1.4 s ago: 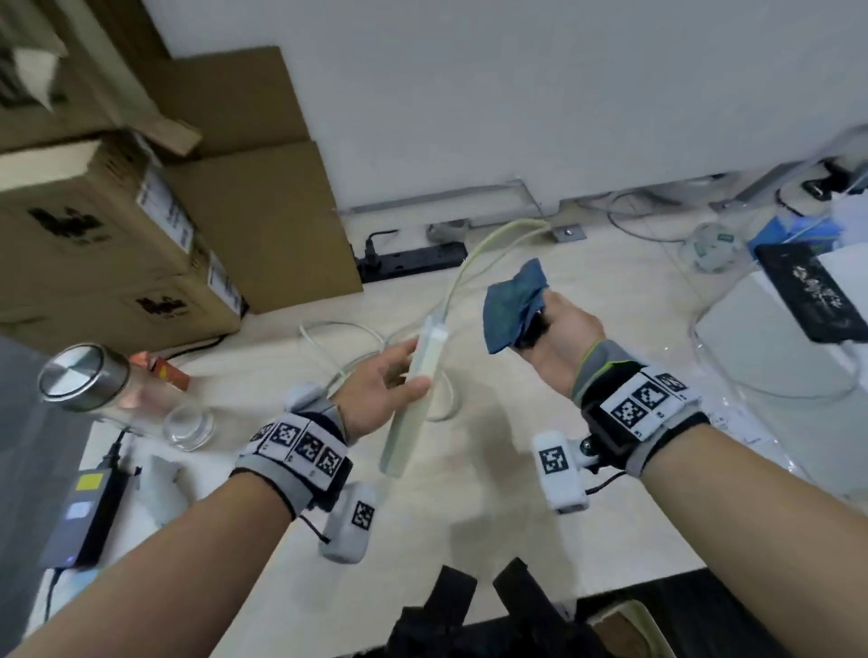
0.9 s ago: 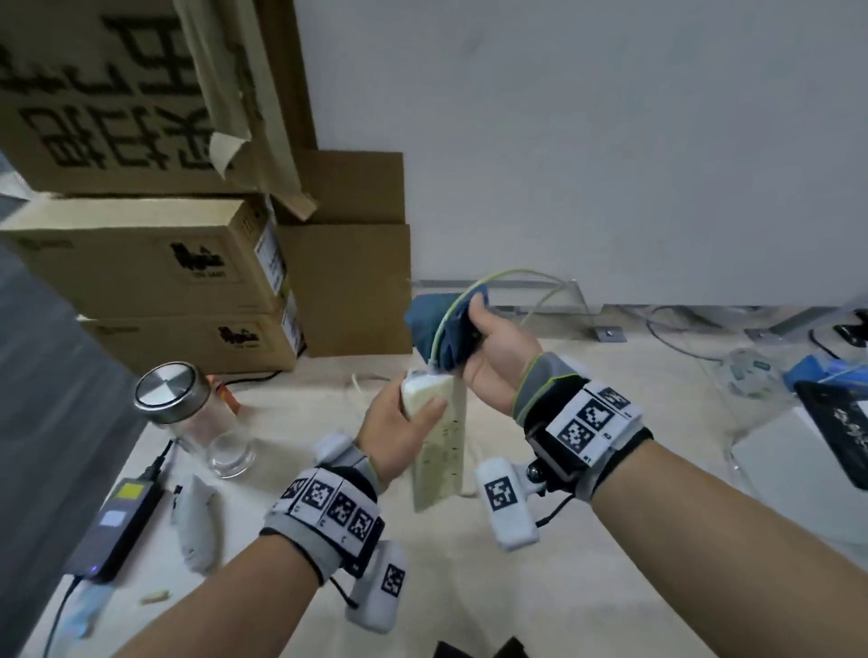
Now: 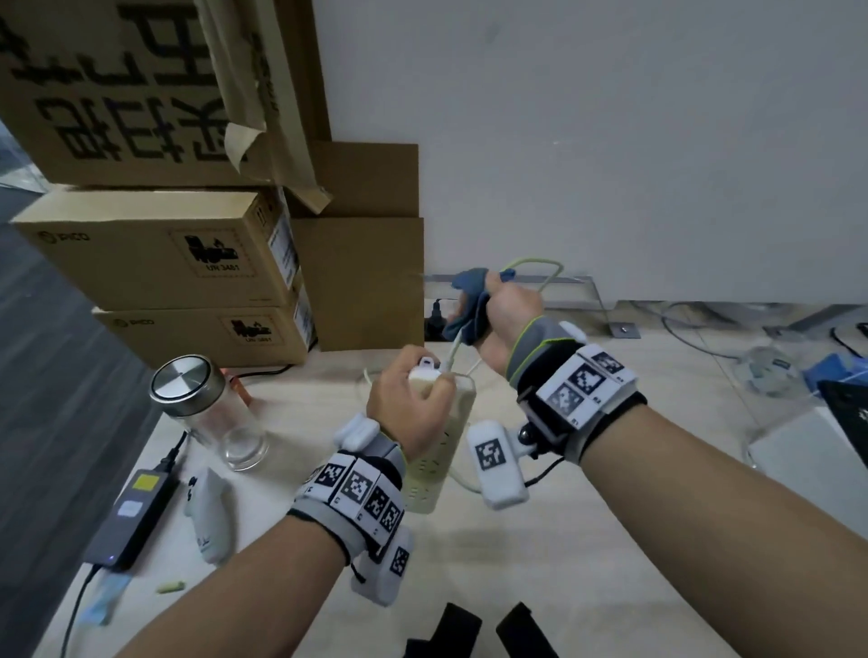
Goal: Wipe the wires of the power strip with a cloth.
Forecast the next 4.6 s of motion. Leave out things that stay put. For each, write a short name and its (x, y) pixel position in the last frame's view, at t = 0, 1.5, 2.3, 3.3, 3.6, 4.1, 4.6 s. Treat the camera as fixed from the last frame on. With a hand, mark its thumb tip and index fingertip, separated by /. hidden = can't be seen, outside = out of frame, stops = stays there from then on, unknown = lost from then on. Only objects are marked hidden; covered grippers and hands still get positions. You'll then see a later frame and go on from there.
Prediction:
white power strip: (439, 445) (420, 473) (423, 471) (428, 471) (427, 479) (409, 485) (423, 497)
blue cloth: (469, 304) (515, 319) (456, 354) (470, 357) (486, 346) (481, 346) (457, 364)
pale power cord with plug: (458, 342) (477, 378) (502, 304) (505, 310) (470, 406) (457, 390) (511, 326)
left hand: (444, 373)/(436, 376) (452, 415)/(428, 420) (445, 408)/(423, 418) (464, 408)/(442, 412) (462, 422)/(441, 421) (445, 414)/(433, 416) (449, 402)/(439, 421)
right hand: (485, 275)/(463, 298) (528, 311)/(513, 313) (458, 339)/(452, 357) (479, 340)/(464, 359) (491, 340)/(487, 348) (493, 319)/(481, 329) (465, 358)/(451, 373)

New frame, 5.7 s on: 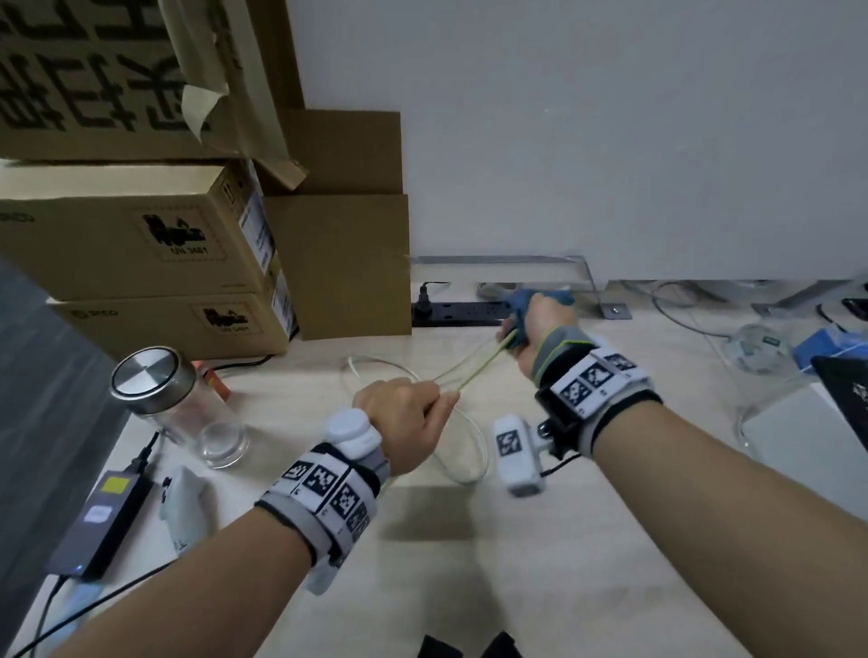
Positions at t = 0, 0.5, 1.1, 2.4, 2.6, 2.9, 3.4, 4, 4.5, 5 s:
white power strip: hidden hidden hidden hidden (323, 546) (322, 574) stops
blue cloth: (529, 308) (450, 325) (531, 298) (496, 363) (507, 385) (507, 386) (494, 382) (558, 314) (470, 336) (534, 268)
pale power cord with plug: (483, 362) (517, 281) (490, 386) (492, 449) (497, 462) (491, 451) (482, 420) (483, 379) (465, 402) (480, 352)
left hand: (453, 391)/(417, 423) (442, 345)/(432, 368) (457, 444)/(428, 455) unknown
right hand: (533, 304)/(514, 310) (446, 313)/(440, 333) (546, 282)/(530, 299) (501, 351)/(489, 365) (513, 373)/(497, 386) (519, 375)/(497, 389) (502, 368)/(490, 381) (570, 308)/(548, 317) (476, 328)/(460, 343) (549, 261)/(529, 271)

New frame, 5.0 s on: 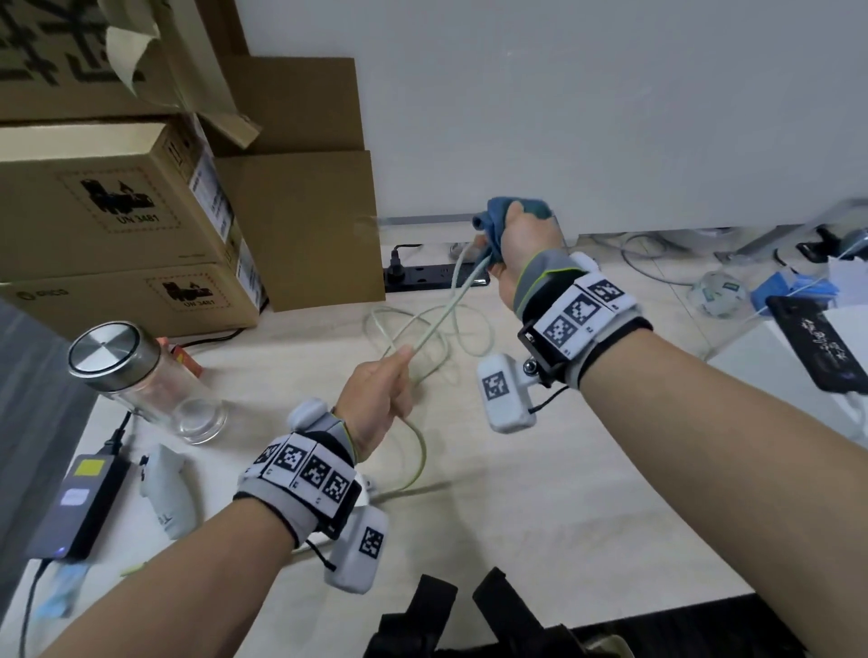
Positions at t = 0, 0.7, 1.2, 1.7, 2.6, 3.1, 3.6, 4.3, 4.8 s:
blue cloth: (500, 220) (475, 207) (514, 219) (550, 216) (549, 242) (521, 246) (497, 268) (512, 247) (503, 265)
pale power cord with plug: (450, 307) (439, 260) (445, 273) (461, 286) (458, 319) (463, 295) (460, 321) (455, 331) (464, 301)
left hand: (406, 348)/(387, 389) (423, 274)/(429, 290) (393, 291)/(357, 336) (397, 322)/(403, 336) (391, 367)/(350, 398) (423, 315)/(431, 332) (439, 338)/(400, 372) (427, 365)/(421, 376) (440, 297)/(414, 340)
right hand: (515, 212)/(495, 223) (486, 193)/(463, 206) (529, 219)/(515, 221) (566, 209)/(537, 216) (548, 244)/(531, 241) (526, 239)/(499, 253) (503, 258)/(487, 272) (519, 237)/(493, 254) (523, 257)/(503, 264)

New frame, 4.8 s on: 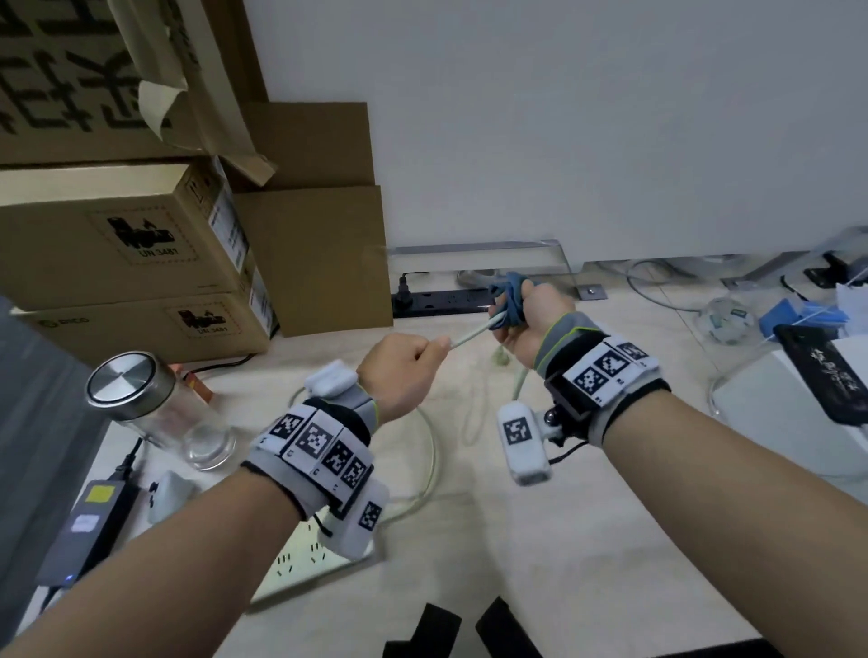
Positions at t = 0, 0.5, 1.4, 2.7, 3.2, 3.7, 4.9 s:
blue cloth: (509, 297) (526, 282) (526, 296) (533, 295) (534, 288) (518, 293) (511, 305)
pale power cord with plug: (471, 334) (457, 353) (497, 344) (504, 353) (498, 398) (504, 330) (490, 355)
left hand: (447, 331)/(422, 372) (405, 370)/(410, 385) (476, 355)/(436, 382) (484, 376)/(454, 389) (460, 461)/(460, 452) (498, 329)/(483, 369) (475, 379)/(490, 382)

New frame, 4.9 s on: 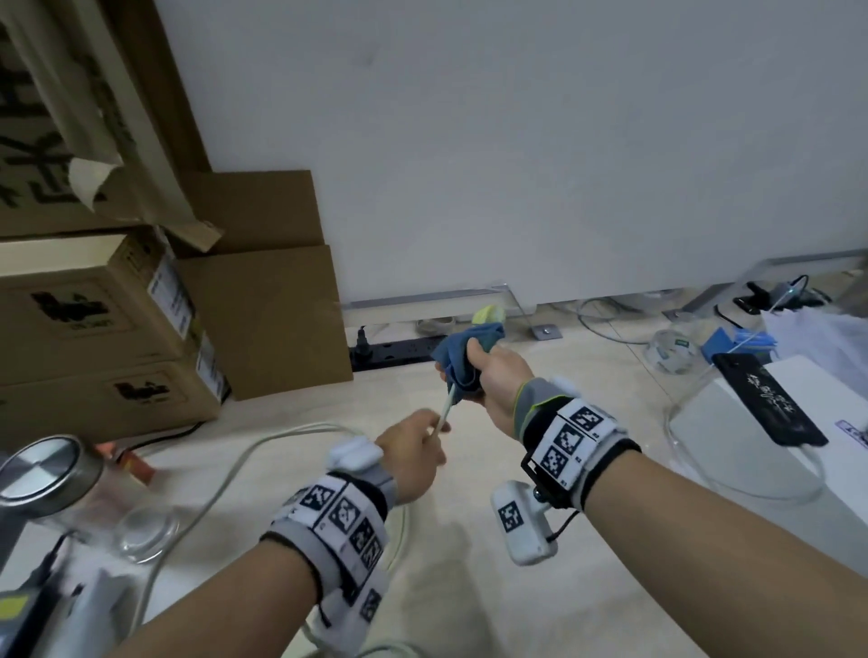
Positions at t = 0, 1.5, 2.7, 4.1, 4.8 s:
blue cloth: (462, 355) (478, 298) (468, 339) (431, 329) (452, 302)
pale power cord with plug: (446, 407) (454, 345) (446, 360) (404, 444) (448, 332)
left hand: (432, 434)/(449, 435) (460, 360)/(474, 374) (428, 353)/(423, 399) (420, 335)/(405, 365) (439, 320)/(425, 356)
right hand: (468, 341)/(454, 357) (461, 289)/(449, 326) (464, 289)/(443, 336) (439, 316)/(431, 323) (462, 292)/(451, 321)

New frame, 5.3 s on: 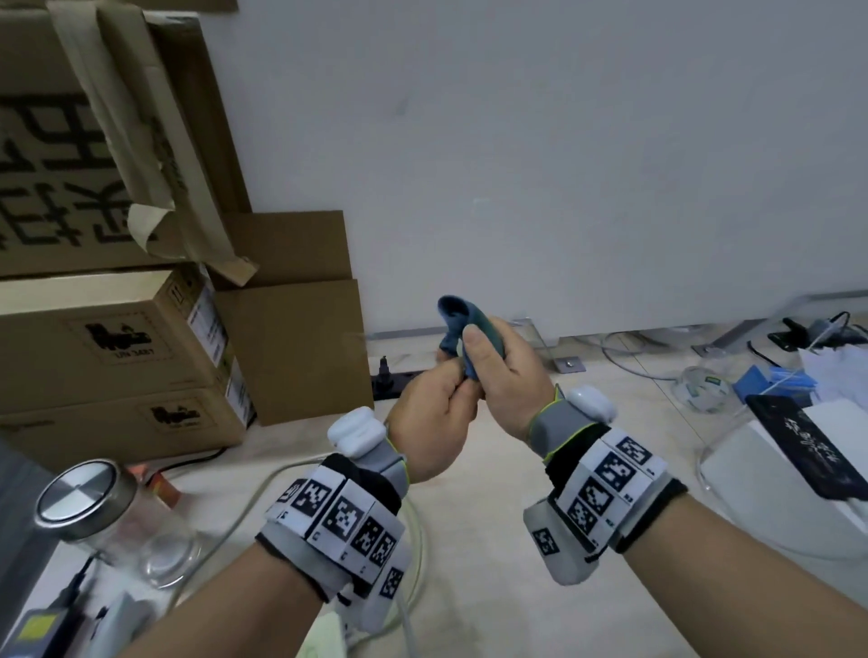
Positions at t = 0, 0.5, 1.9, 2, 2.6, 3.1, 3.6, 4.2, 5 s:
blue cloth: (464, 327) (507, 330) (467, 340) (467, 339) (457, 354) (467, 350) (452, 369) (487, 351) (495, 351)
pale power cord with plug: (414, 543) (465, 361) (460, 370) (467, 377) (420, 550) (466, 378) (406, 501) (470, 384) (465, 378)
left hand: (473, 380)/(475, 401) (465, 383)/(447, 402) (473, 383)/(467, 420) (475, 387)/(466, 426) (449, 378)/(433, 411) (466, 377)/(445, 422) (440, 381)/(420, 405) (454, 376)/(453, 399) (450, 372)/(449, 401)
right hand: (464, 328)/(453, 328) (532, 294)/(483, 308) (468, 338)/(450, 343) (474, 332)/(454, 353) (452, 358)/(448, 330) (470, 323)/(456, 359) (454, 370)/(451, 365) (488, 326)/(469, 344) (500, 323)/(473, 342)

